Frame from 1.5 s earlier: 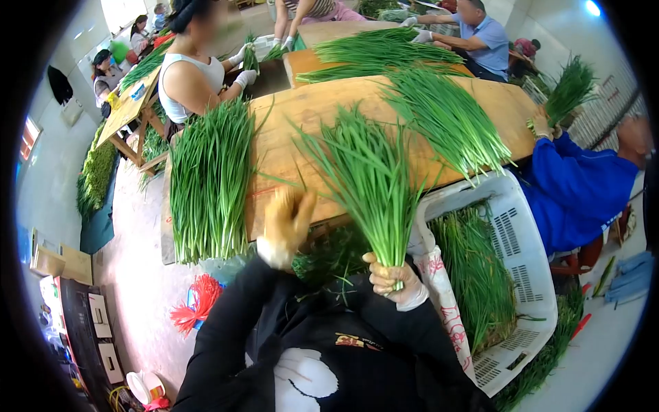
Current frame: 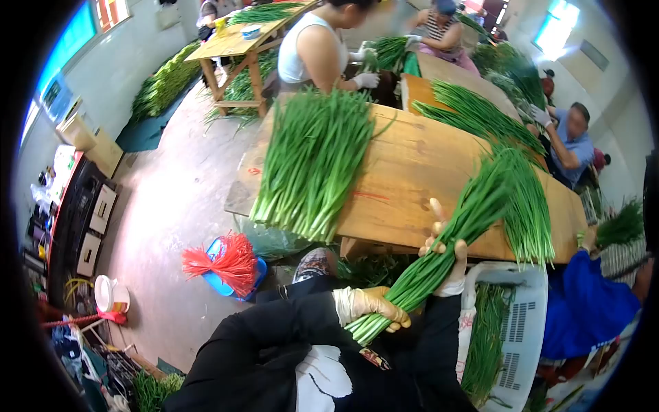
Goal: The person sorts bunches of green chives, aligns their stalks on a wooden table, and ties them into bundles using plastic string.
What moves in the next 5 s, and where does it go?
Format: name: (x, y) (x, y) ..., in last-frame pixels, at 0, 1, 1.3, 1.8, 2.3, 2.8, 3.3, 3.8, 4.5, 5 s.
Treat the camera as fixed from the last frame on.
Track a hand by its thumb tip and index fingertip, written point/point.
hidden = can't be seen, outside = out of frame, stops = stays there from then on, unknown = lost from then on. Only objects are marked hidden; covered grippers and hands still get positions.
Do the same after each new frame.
small bunch of green chives: (445, 252) (321, 150) (319, 159) hidden hidden hidden hidden hidden hidden hidden
left hand: (404, 318)/(411, 312) (326, 192)/(337, 182) (323, 189)/(334, 186) (325, 187)/(337, 185) (324, 183)/(336, 181) (322, 182)/(333, 180) (332, 185)/(339, 178) (272, 170)/(256, 161) (282, 170)/(269, 152) (348, 198)/(353, 195)
right hand: (468, 244)/(440, 207) (316, 125)/(307, 123) (324, 131)/(346, 121) (319, 240)/(327, 245) (275, 212)/(284, 204) (278, 218)/(284, 221) (372, 204)/(379, 179) (356, 192)/(367, 186) (373, 193)/(381, 178) (361, 207)/(360, 199)

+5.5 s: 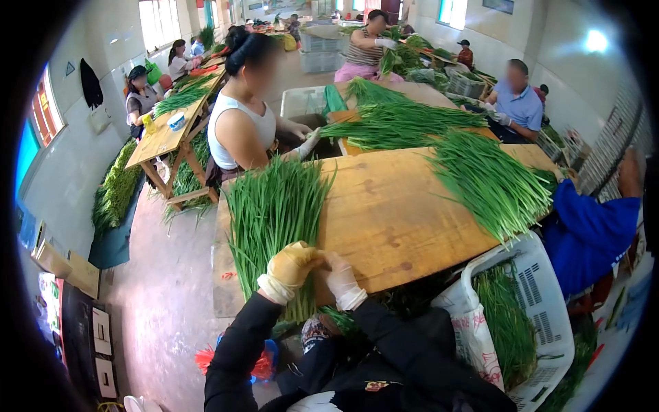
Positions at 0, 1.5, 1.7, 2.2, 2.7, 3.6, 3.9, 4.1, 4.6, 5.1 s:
large bunch of green chives: (276, 229) (276, 229) (276, 229) (276, 229) (276, 229) (338, 235) (345, 230) (350, 228) (360, 231) (350, 242)
red plastic string: (319, 268) (315, 250) (317, 251) (315, 249) (316, 247) (286, 260) (286, 256) (279, 252) (298, 244) (297, 253)
left hand: (319, 262)/(322, 259) (231, 278)/(230, 266) (231, 279)/(229, 268) (232, 277)/(222, 271) (232, 267)/(228, 272) (278, 261)/(280, 259) (286, 254)/(283, 256) (294, 254)/(294, 248) (301, 256)/(304, 247) (294, 247)/(298, 251)
right hand: (315, 265)/(316, 251) (311, 258)/(311, 253) (312, 259)/(312, 255) (312, 258)/(313, 254) (310, 253)/(311, 252) (297, 272)/(293, 265) (299, 269)/(296, 260) (301, 260)/(298, 250) (307, 252)/(305, 248) (305, 252)/(312, 254)

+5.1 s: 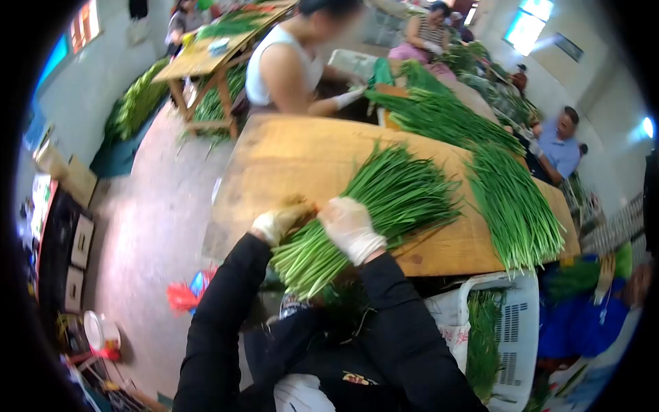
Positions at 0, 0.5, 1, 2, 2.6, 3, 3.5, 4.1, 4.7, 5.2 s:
large bunch of green chives: (369, 216) (357, 222) (358, 217) (366, 218) (362, 212) (360, 209) (371, 215) (372, 213) (373, 124) (397, 104)
red plastic string: (314, 210) (314, 212) (318, 214) (345, 237) (321, 206) (323, 221) (330, 239) (334, 241) (379, 242) (390, 223)
left hand: (313, 203)/(315, 208) (308, 206)/(314, 207) (319, 216)/(323, 208) (327, 219)/(330, 212) (325, 264)/(311, 204) (333, 246)/(323, 200) (333, 240)/(337, 230) (353, 226)/(349, 215) (372, 239)/(371, 211) (376, 222)/(376, 203)
right hand: (323, 212)/(328, 216) (323, 216)/(327, 213) (321, 217)/(326, 214) (333, 228)/(321, 202) (326, 201)/(324, 195) (331, 229)/(332, 222) (344, 252)/(345, 246) (385, 224)/(363, 225) (394, 225)/(418, 190) (368, 219)/(368, 189)

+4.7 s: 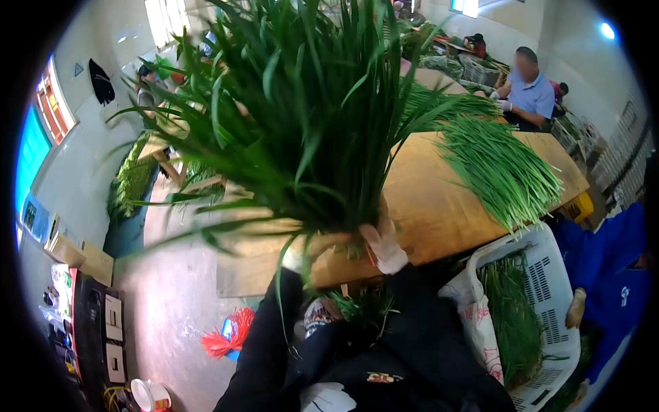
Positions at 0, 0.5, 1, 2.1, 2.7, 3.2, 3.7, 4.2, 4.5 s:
large bunch of green chives: (319, 144) (340, 118) (363, 152) (358, 212) (377, 210) (376, 208) (374, 214) (381, 213) (379, 217)
red plastic string: (355, 245) (369, 225) (334, 216) (311, 226) (319, 228) (330, 218) (322, 239) (329, 238) (330, 237)
left hand: (346, 244)/(341, 220) (351, 229)/(347, 211) (326, 255)/(320, 206) (333, 250)/(305, 218) (322, 241)/(323, 230) (335, 261)/(313, 222) (323, 249)/(309, 231) (334, 269)/(317, 212) (335, 262)/(324, 227)
right hand: (360, 226)/(379, 187) (347, 228)/(344, 201) (313, 272)/(313, 246) (316, 223)/(320, 222) (319, 231)/(324, 230) (322, 216)/(319, 222) (324, 257)/(323, 257) (339, 255)/(337, 254) (329, 278)/(323, 257)

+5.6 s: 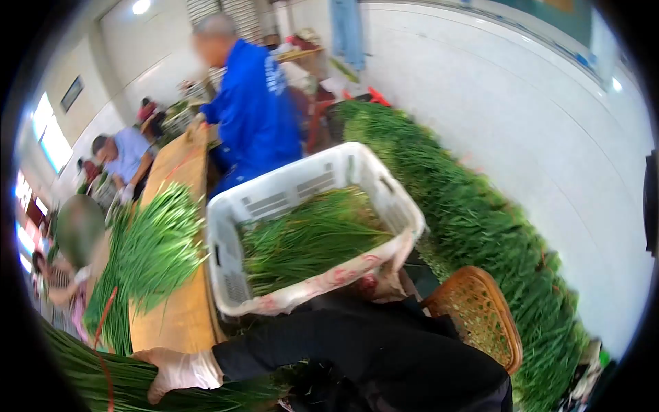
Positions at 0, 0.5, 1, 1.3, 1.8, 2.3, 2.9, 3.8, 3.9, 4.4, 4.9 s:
large bunch of green chives: (144, 383) (250, 241) (544, 165) (587, 233) (611, 321) (575, 352) hidden hidden hidden hidden hidden
red plastic string: (105, 371) (214, 114) (563, 101) (612, 184) (630, 287) (589, 319) hidden hidden hidden hidden hidden
left hand: (158, 375)/(142, 366) (204, 243)/(182, 204) (511, 244)/(503, 212) (493, 273)/(495, 247) (452, 266)/(436, 271) (377, 299)/(369, 304) (299, 376)/(300, 366) outside outside outside outside
right hand: (157, 402)/(125, 369) (308, 296)/(276, 184) (552, 194)/(549, 161) (589, 249)/(597, 236) (608, 326)/(628, 311) (544, 302)/(548, 297) (403, 251)/(386, 243) (318, 245)/(316, 242) (293, 251)/(292, 249) (280, 379)/(278, 379) outside

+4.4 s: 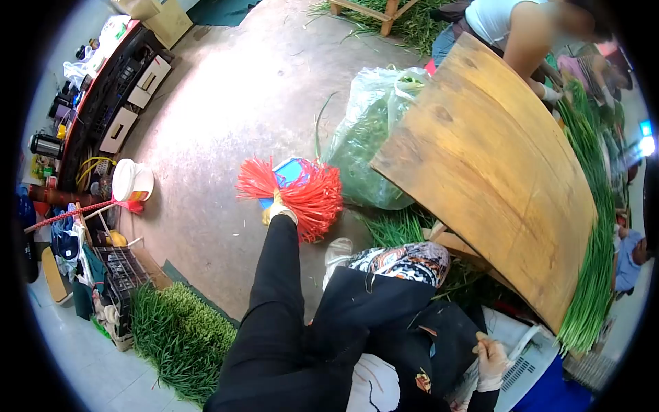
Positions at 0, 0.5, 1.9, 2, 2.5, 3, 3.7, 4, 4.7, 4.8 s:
bundle of red plastic strings: (290, 194) (281, 195) (292, 203) (292, 202) (292, 200) (332, 229) stops
red plastic string: hidden hidden (384, 247) (407, 259) (440, 282) (459, 276) (526, 224) (497, 189) (490, 162) (490, 162)
left hand: (275, 190)/(275, 200) (278, 195)/(281, 188) (281, 183)/(291, 181) (281, 180)/(286, 179) (286, 191)/(283, 191) (424, 318)/(426, 282) (472, 166)/(467, 165) (439, 129)/(433, 122) (428, 115)/(446, 83) (451, 138)/(471, 105)
right hand: (482, 345)/(483, 345) (450, 318)/(451, 306) (403, 263)/(415, 262) (427, 276)/(437, 276) (450, 306)/(434, 308) (450, 297)/(449, 283) (552, 251)/(546, 239) (538, 222)/(535, 214) (530, 292)/(527, 279) (544, 275)/(542, 261)

